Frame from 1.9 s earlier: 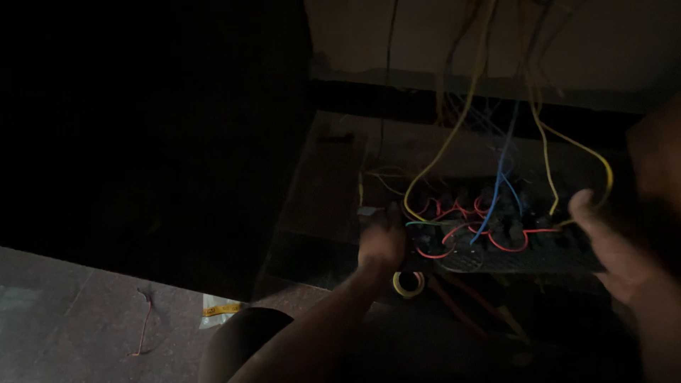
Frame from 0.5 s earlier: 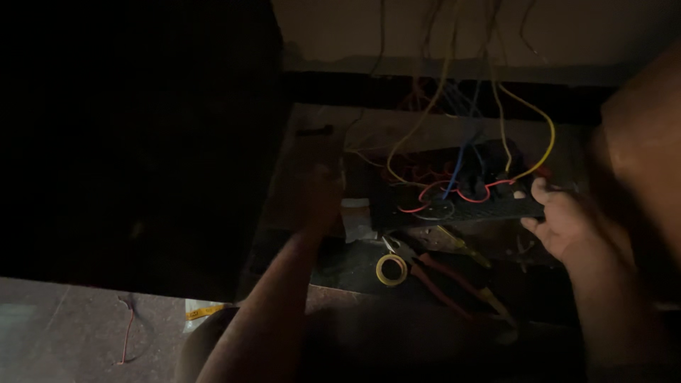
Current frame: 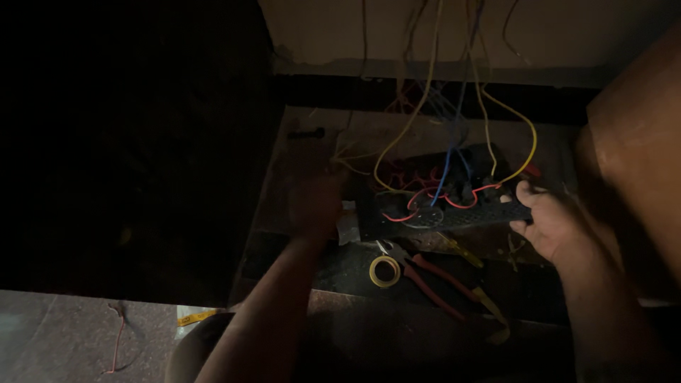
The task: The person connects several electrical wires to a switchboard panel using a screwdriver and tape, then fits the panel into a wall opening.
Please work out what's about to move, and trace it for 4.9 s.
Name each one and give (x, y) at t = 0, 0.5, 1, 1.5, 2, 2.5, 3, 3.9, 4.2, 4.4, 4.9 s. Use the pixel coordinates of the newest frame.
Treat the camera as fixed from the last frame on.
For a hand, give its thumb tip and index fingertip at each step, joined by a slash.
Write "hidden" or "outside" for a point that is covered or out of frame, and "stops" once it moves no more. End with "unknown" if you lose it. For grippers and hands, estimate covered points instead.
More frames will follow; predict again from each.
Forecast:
black switchboard panel: (445, 200) (452, 188) (453, 168) (440, 147) stops
yellow screwdriver: (458, 248) (458, 248) (458, 248) (458, 248) (464, 216) (463, 210) (469, 210) (476, 214) stops
black wire: (362, 85) (333, 87) (370, 91) (374, 90) (370, 79) (359, 86) (349, 98) (351, 100) (357, 101) stops
left hand: (333, 196)/(328, 187) (329, 184)/(328, 183) (409, 203)/(410, 187) (422, 207)/(418, 213) (418, 200)/(415, 212) (416, 193)/(411, 206) (417, 193)/(417, 195) (407, 201)/(405, 203) stops
right hand: (520, 185)/(513, 185) (525, 181)/(519, 185) (514, 179)/(509, 179) (485, 196)/(525, 188) (470, 238)/(470, 235) (477, 217)/(467, 207) (519, 166)/(464, 205) (516, 168)/(467, 204) (518, 172)/(470, 198) (517, 173)/(470, 200) (524, 167)/(469, 202)

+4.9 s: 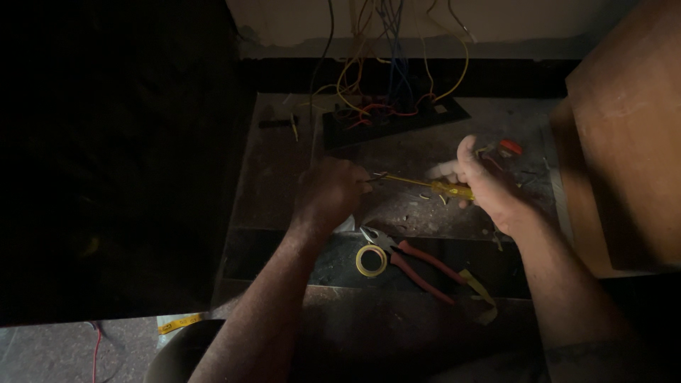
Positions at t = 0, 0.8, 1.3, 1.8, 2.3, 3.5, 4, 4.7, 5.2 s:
yellow screwdriver: (434, 185) (430, 177) (443, 156) (430, 166) (445, 158) (456, 138) (453, 139) (447, 143) (445, 145)
black wire: (312, 85) (313, 84) (311, 82) (315, 83) (313, 82) (318, 80) (323, 79) stops
left hand: (369, 183)/(364, 184) (374, 179)/(369, 177) (374, 168)/(372, 173) (370, 163)/(369, 170) (363, 159)/(363, 157) (343, 158)/(350, 155) (345, 153)/(352, 154) (350, 154)/(356, 151) (351, 156)/(356, 156)
right hand: (474, 135)/(430, 178) (437, 187)/(432, 179) (451, 167)/(447, 158) (436, 175)/(436, 163) (455, 167)/(452, 159) (478, 134)/(494, 111) (473, 138)/(486, 121) (468, 144)/(482, 136) (464, 145)/(481, 140)

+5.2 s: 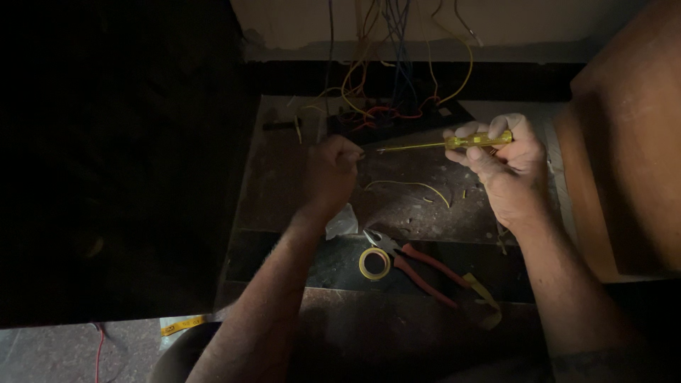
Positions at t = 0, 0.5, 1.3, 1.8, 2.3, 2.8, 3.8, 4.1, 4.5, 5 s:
yellow screwdriver: (448, 143) (448, 143) (447, 149) (453, 141) (454, 146) (419, 192) (389, 197) stops
red-handled pliers: (414, 262) (414, 262) (414, 262) (414, 262) (414, 262) (414, 262) (409, 218) (420, 213) (412, 200) (415, 200)
black wire: (328, 80) (324, 79) (322, 76) (323, 77) (324, 80) (331, 73) (322, 61) (324, 61) (329, 59) (333, 59)
left hand: (353, 154)/(357, 154) (352, 151)/(358, 150) (354, 151)/(359, 151) (352, 151)/(360, 151) (354, 148)/(361, 150) (360, 153)/(365, 149) (364, 155)/(359, 147) (366, 155)/(352, 153) (361, 165)/(363, 166) (357, 172)/(362, 174)
right hand: (467, 143)/(484, 137) (467, 152)/(492, 146) (461, 155)/(484, 148) (472, 145)/(492, 138) (470, 149)/(493, 139) (426, 192)/(435, 187) (400, 230)/(394, 222) (417, 223)/(409, 225) (403, 206)/(409, 226) (408, 214)/(407, 217)

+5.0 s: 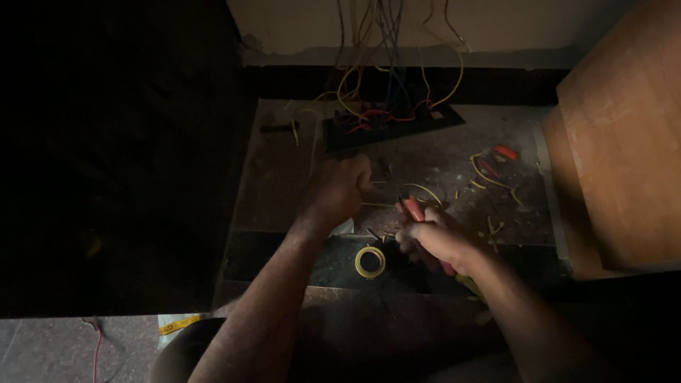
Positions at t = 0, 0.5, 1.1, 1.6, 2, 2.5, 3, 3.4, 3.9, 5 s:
red-handled pliers: (412, 211) (415, 209) (408, 240) stops
yellow tape roll: (369, 262) (369, 262) (369, 262) (369, 259) (394, 199) (392, 179) (391, 182) (403, 152) (402, 184) (402, 186)
black wire: (334, 77) (333, 83) (324, 86) (329, 78) (330, 79) (338, 83) (339, 85) (344, 83) (344, 83) (349, 79)
left hand: (355, 184)/(361, 185) (354, 187)/(357, 186) (367, 177)/(367, 166) (369, 171)/(370, 164) (373, 172)/(371, 167) (387, 177)/(383, 169) (377, 172)/(380, 168) (383, 181)/(384, 179) (385, 176)/(377, 176) (388, 174)/(386, 173)
right hand: (405, 225)/(403, 228) (399, 215)/(424, 229) (422, 265)/(422, 242) (359, 288)/(361, 255) (392, 201)/(403, 197) (402, 196)/(406, 183) (404, 194)/(403, 191) (423, 182)/(423, 167) (404, 182)/(413, 160) (393, 189)/(404, 160)

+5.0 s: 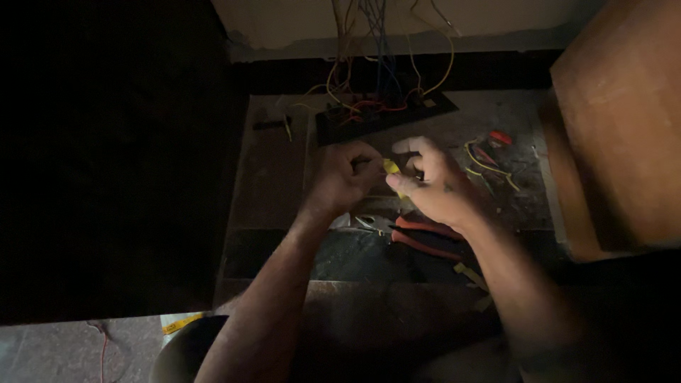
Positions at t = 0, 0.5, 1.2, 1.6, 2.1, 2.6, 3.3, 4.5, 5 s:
yellow tape roll: (395, 176) (398, 147) (396, 178) (396, 166) (400, 165) (396, 151) (387, 190) (311, 348) (411, 200)
black wire: (337, 69) (335, 62) (332, 59) (340, 62) (328, 68) (341, 61) (340, 62) (298, 24) (321, 29)
left hand: (382, 164)/(381, 164) (379, 173)/(382, 167) (375, 163)/(378, 161) (380, 164)/(383, 160) (374, 154)/(376, 152) (371, 160)/(376, 161) (380, 170)/(380, 171) (323, 109)/(323, 107) (334, 123)/(340, 128)
right hand: (388, 179)/(398, 149) (419, 159)/(423, 126) (402, 176)/(407, 143) (390, 191)/(416, 131) (407, 159)/(413, 139) (406, 184)/(428, 112) (381, 191)/(396, 160) (344, 274)/(349, 268) (397, 217)/(410, 192)

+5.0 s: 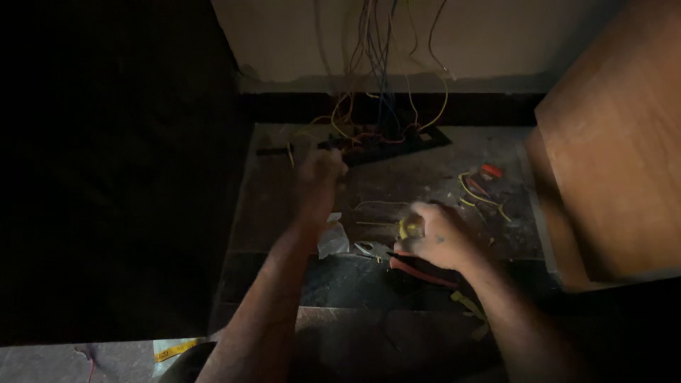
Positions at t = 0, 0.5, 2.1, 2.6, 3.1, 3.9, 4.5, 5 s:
yellow tape roll: (410, 230) (407, 229) (389, 233) (389, 233) (389, 233) (389, 233) (389, 233) hidden
black wire: (322, 69) (337, 66) (337, 68) (339, 55) (346, 63) (346, 63) (346, 63) hidden
bundle of blue and yellow wires: (372, 59) (372, 59) (372, 59) (372, 59) (372, 59) (372, 59) outside outside
left hand: (333, 154)/(339, 159) (347, 169)/(344, 163) (368, 181)/(366, 179) (365, 179)/(355, 153) (411, 223)/(403, 177) outside outside outside
right hand: (393, 247)/(407, 222) (394, 239)/(405, 230) (440, 202)/(458, 175) (432, 185)/(444, 155) (463, 199)/(472, 151) (656, 52)/outside outside outside

